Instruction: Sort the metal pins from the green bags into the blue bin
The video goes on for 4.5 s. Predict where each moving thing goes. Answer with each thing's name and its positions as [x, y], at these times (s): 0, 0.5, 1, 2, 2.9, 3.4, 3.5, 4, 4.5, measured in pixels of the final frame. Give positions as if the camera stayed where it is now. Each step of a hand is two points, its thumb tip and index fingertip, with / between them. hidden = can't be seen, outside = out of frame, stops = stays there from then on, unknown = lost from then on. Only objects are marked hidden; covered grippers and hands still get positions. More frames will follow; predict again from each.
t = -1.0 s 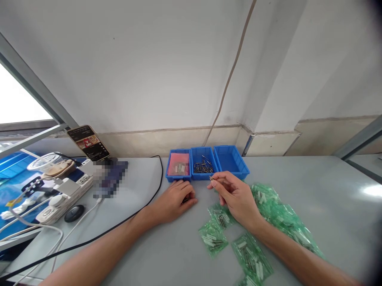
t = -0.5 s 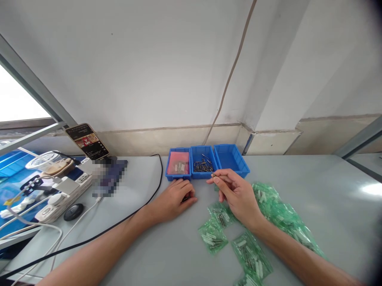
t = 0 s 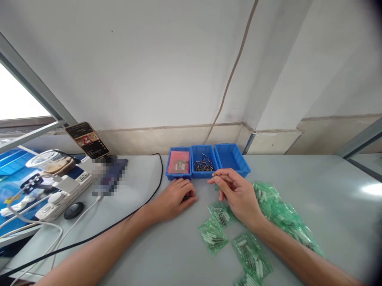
left hand: [196, 198]/[191, 199] [196, 198]/[191, 199] [197, 198]/[191, 199] [197, 197]/[191, 199] [196, 198]/[191, 199] [196, 198]/[191, 199] [196, 198]/[191, 199] [197, 199]/[191, 199] [189, 206]/[189, 198]
right hand: [216, 176]/[215, 176] [218, 177]/[216, 177] [219, 179]/[216, 181] [217, 179]/[212, 178] [215, 178]/[215, 182] [218, 180]/[211, 181] [215, 180]/[211, 184] [222, 168]/[214, 175] [215, 177]/[210, 180]

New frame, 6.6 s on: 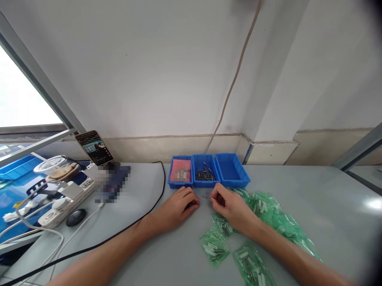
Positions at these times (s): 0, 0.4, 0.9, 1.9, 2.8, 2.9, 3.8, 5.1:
small metal pin: [207, 198] [207, 195] [208, 189] [216, 183] [214, 184] [212, 186] [215, 184] hidden
left hand: [196, 205]/[198, 207] [197, 206]/[197, 207] [197, 206]/[198, 208] [197, 206]/[200, 205] [197, 205]/[199, 205] [196, 205]/[198, 205] [197, 205]/[187, 200] [198, 206]/[195, 203]
right hand: [214, 200]/[215, 202] [214, 195]/[207, 196] [215, 191]/[209, 194] [221, 183]/[217, 186] [219, 186]/[217, 187] [218, 187]/[216, 189] [217, 183]/[222, 196] [205, 205]/[202, 203]

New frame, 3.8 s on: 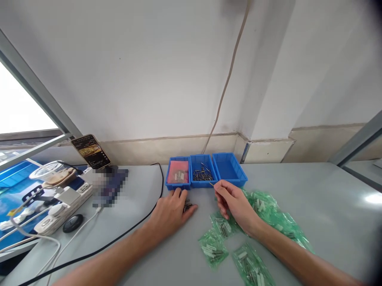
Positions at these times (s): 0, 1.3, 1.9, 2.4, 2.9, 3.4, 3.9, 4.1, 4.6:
small metal pin: hidden hidden hidden hidden [201, 200] [207, 187] [212, 182] [212, 181] [210, 184]
left hand: [195, 206]/[185, 202] [196, 208]/[193, 204] [197, 210]/[196, 209] [197, 213]/[195, 211] [194, 208]/[196, 202] [194, 207]/[194, 206] [194, 207]/[192, 206] [194, 207]/[192, 206] [194, 207]/[192, 203]
right hand: [214, 183]/[219, 196] [203, 206]/[200, 204] [202, 211]/[203, 215] [204, 208]/[204, 213] [210, 203]/[212, 206] [212, 187]/[209, 189] [214, 184]/[212, 187] [212, 185]/[214, 187] [210, 188]/[213, 190]

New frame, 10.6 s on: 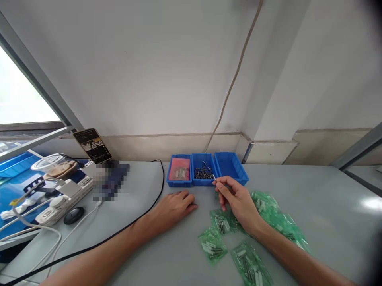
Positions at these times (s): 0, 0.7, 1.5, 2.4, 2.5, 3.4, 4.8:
right hand: [217, 182]/[214, 185] [215, 184]/[212, 189] [214, 182]/[219, 196] [201, 209]/[203, 213] [201, 209]/[203, 214] [208, 200]/[209, 211] [214, 191]/[215, 198]

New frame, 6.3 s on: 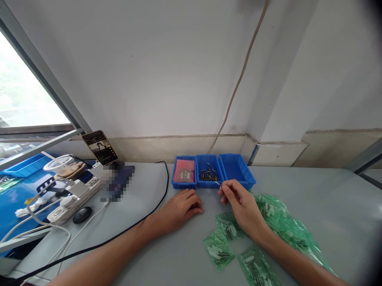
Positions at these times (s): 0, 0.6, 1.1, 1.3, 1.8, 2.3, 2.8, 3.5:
small metal pin: [218, 184] [219, 185] [219, 182] [217, 186] [221, 184] [227, 185] [221, 188] [219, 185]
right hand: [223, 185]/[221, 191] [226, 183]/[226, 198] [223, 184]/[225, 191] [221, 188]/[226, 193] [227, 182]/[226, 195] [229, 180]/[229, 193] [226, 181]/[233, 199] [224, 182]/[228, 197]

